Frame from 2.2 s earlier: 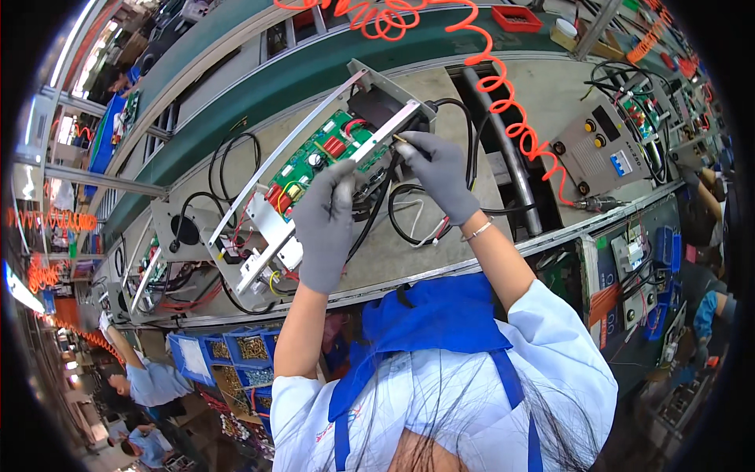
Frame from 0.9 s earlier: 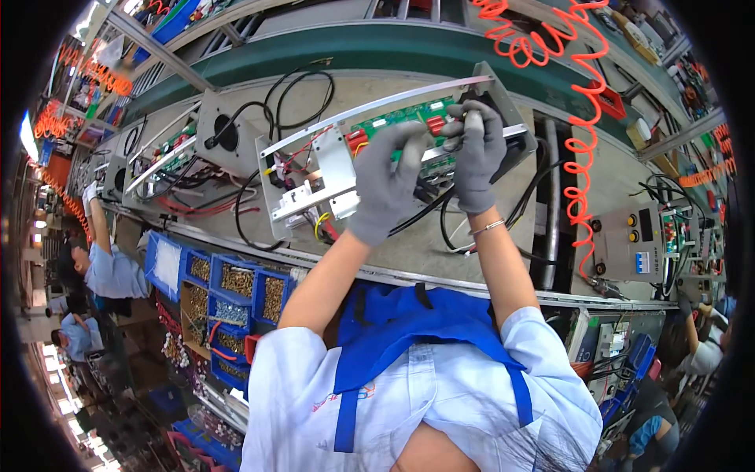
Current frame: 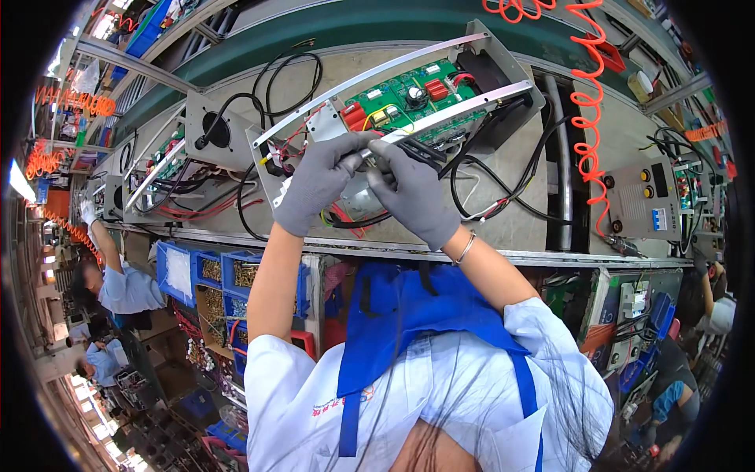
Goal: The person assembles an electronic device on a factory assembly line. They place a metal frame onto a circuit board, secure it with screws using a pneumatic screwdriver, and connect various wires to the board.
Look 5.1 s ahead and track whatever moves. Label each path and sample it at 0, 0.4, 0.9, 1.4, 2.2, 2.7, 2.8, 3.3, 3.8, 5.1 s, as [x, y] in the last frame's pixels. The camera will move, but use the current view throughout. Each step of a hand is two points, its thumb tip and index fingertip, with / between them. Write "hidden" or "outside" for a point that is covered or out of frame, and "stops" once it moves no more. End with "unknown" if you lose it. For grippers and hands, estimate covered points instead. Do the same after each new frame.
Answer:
pneumatic screwdriver: [623, 245] [623, 245] [623, 245] [623, 245] [623, 245] [623, 231] [623, 228] [623, 212] [640, 206] [634, 62]
orange coiled air hose: [587, 118] [587, 118] [587, 118] [587, 118] [587, 118] [587, 118] [587, 118] [572, 85] [684, 81] hidden
left hand: [360, 162]/[375, 139] [359, 165]/[372, 142] [380, 152]/[387, 130] [292, 324]/[286, 319] [286, 343]/[286, 342] [288, 317]/[287, 313] [292, 307]/[296, 307] [467, 216]/[471, 207] [474, 188]/[491, 191] [505, 108]/[508, 81]
right hand: [373, 174]/[374, 143] [372, 171]/[367, 138] [386, 151]/[375, 122] [400, 144]/[405, 106] [513, 256]/[514, 239] [615, 248]/[617, 246] [613, 246]/[617, 241] [602, 225]/[606, 209] [659, 214]/[653, 150] [605, 35]/[601, 17]

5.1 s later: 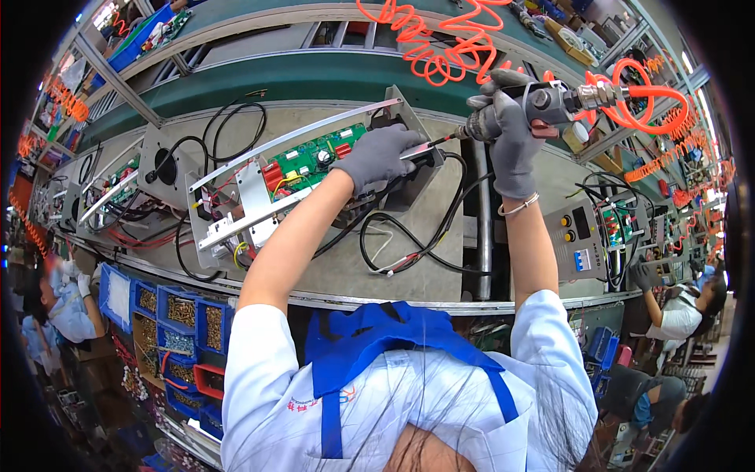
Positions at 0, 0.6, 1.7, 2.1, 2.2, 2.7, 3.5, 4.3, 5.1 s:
pneumatic screwdriver: [525, 112] [484, 63] [500, 138] [403, 286] [407, 291] [422, 294] [519, 246] [202, 233] [153, 247]
orange coiled air hose: [619, 100] [562, 27] [489, 48] [481, 91] [496, 108] [513, 127] [525, 125] [406, 40] [414, 39]
left hand: [412, 169]/[419, 143] [413, 167]/[426, 145] [346, 230]/[356, 222] [328, 258]/[335, 248] [322, 259]/[328, 247] [309, 260]/[330, 255] [314, 225]/[330, 221] [224, 249]/[231, 243] [233, 250]/[234, 250]
right hand: [500, 91]/[499, 74] [466, 56]/[461, 50] [475, 123]/[468, 87] [397, 268]/[402, 207] [396, 273]/[401, 202] [421, 297]/[432, 210] [577, 305]/[543, 175] [268, 225]/[252, 104] [198, 241]/[207, 145]

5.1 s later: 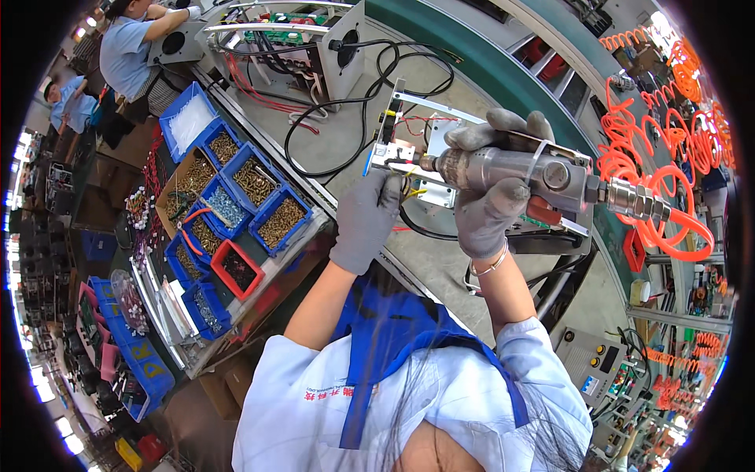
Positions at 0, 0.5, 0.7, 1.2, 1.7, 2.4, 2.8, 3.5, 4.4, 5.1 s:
pneumatic screwdriver: [519, 173] [530, 180] [557, 209] [576, 280] [574, 301] [587, 343] [604, 310] [539, 190] [530, 181] [502, 131]
orange coiled air hose: [649, 171] [649, 173] [636, 187] [647, 236] [647, 247] [644, 268] [635, 236] [619, 162] [631, 169] [637, 122]
left hand: [398, 182]/[392, 180] [379, 183]/[381, 148] [394, 193]/[387, 151] [433, 220]/[444, 206] [443, 245]/[453, 243] [482, 246]/[483, 260] [462, 203]/[466, 202] [411, 180]/[411, 188] [383, 176]/[381, 150] [385, 166]/[382, 156]
right hand: [518, 198]/[530, 110] [534, 219]/[546, 127] [587, 259]/[594, 152] [629, 315]/[616, 236] [604, 319]/[612, 265] [617, 367]/[626, 314] [634, 349]/[641, 281] [571, 204]/[566, 132] [520, 176]/[534, 117] [449, 119]/[466, 62]

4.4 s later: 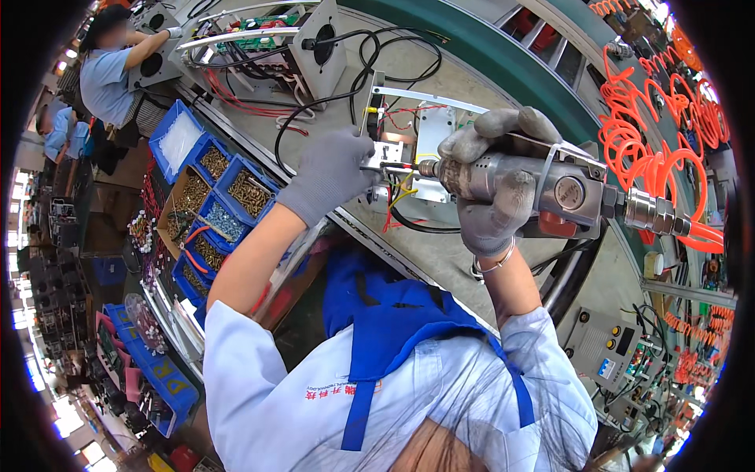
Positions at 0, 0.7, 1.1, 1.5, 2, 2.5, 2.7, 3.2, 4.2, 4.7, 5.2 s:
pneumatic screwdriver: [525, 183] [486, 130] [466, 89] [381, 39] [375, 40] [378, 41] [372, 50] [340, 248] [416, 268] [545, 331] [545, 322]
orange coiled air hose: [643, 165] [651, 112] [630, 108] [570, 18] [570, 26] [562, 22] [573, 30] [550, 238] [606, 252] [621, 323] [613, 315]
left hand: [373, 177]/[367, 150] [374, 167]/[370, 156] [379, 172]/[371, 161] [387, 173]/[376, 156] [388, 156]/[384, 151] [394, 152]/[386, 148] [392, 153]/[371, 128] [325, 238]/[318, 207] [224, 218]/[221, 215] [199, 176]/[203, 176] [489, 137]/[500, 122]
right hand: [511, 181]/[526, 105] [421, 125]/[437, 50] [396, 90]/[410, 41] [327, 62]/[335, 37] [318, 65]/[326, 38] [337, 47]/[338, 24] [331, 49]/[333, 20] [339, 213]/[313, 244] [443, 302]/[401, 238] [554, 343]/[549, 298] [549, 335]/[549, 291]

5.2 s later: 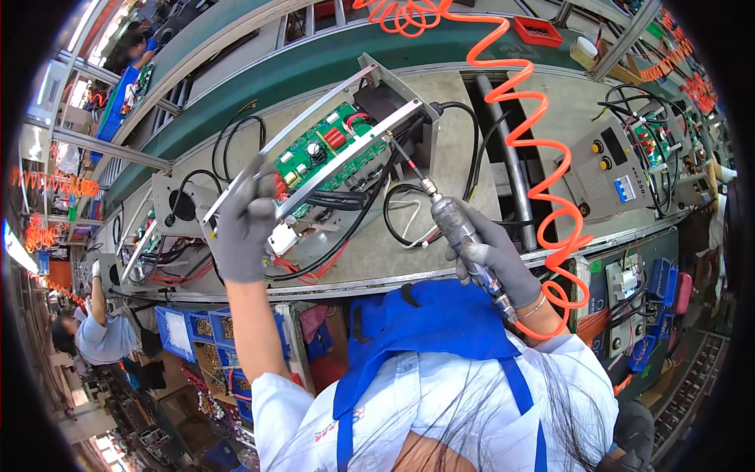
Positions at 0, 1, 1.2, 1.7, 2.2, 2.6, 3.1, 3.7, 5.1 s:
pneumatic screwdriver: [465, 240] [459, 230] [453, 231] [442, 232] [460, 226] [448, 255] [363, 305] [357, 309] [342, 316]
orange coiled air hose: [537, 153] [515, 145] [515, 144] [503, 146] [525, 144] [525, 138] [481, 176] [482, 166] [463, 193]
left hand: [246, 188]/[256, 160] [369, 128]/[375, 123] [369, 130]/[375, 123] [365, 134]/[374, 122] [358, 135]/[378, 126] [293, 126]/[308, 116] [249, 190]/[264, 173] [278, 212]/[292, 199] [266, 224]/[286, 204]
right hand: [469, 252]/[451, 206] [463, 249]/[449, 200] [448, 257]/[448, 200] [435, 257]/[440, 208] [473, 228]/[443, 201] [456, 266]/[437, 226] [363, 322]/[358, 269] [372, 313]/[354, 281] [343, 326]/[346, 283]

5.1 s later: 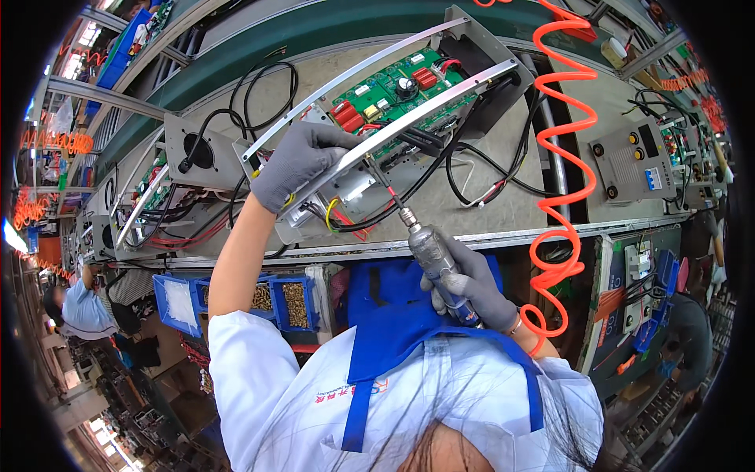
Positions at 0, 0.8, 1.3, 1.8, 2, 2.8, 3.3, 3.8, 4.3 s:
open metal chassis with green circuit board: [377, 120] [377, 120] [377, 120] [377, 120] [377, 120] [377, 120] [377, 120] [367, 129] [325, 139]
pneumatic screwdriver: [440, 269] [584, 264] [616, 216] [621, 210] [621, 210] [621, 210] hidden hidden hidden
black power cable: [495, 171] [495, 171] [495, 171] [494, 193] [517, 225] [441, 112] [422, 96] [422, 96] [367, 107]
orange coiled air hose: [564, 153] [623, 161] [584, 134] [569, 14] stops
left hand: [335, 161]/[361, 139] [309, 131]/[308, 116] [524, 206]/[523, 166] [525, 202]/[516, 188] [539, 234]/[533, 225] [443, 91]/[419, 83] [278, 86]/[241, 77] [257, 189]/[252, 188] [216, 200]/[213, 197]
right hand: [447, 280]/[427, 234] [594, 242]/[583, 236] [611, 204]/[619, 213] [588, 225]/[582, 222] [566, 182]/[535, 187] [569, 49]/[518, 48] [502, 51]/[508, 14] [498, 46]/[493, 36] [444, 42]/[441, 34]

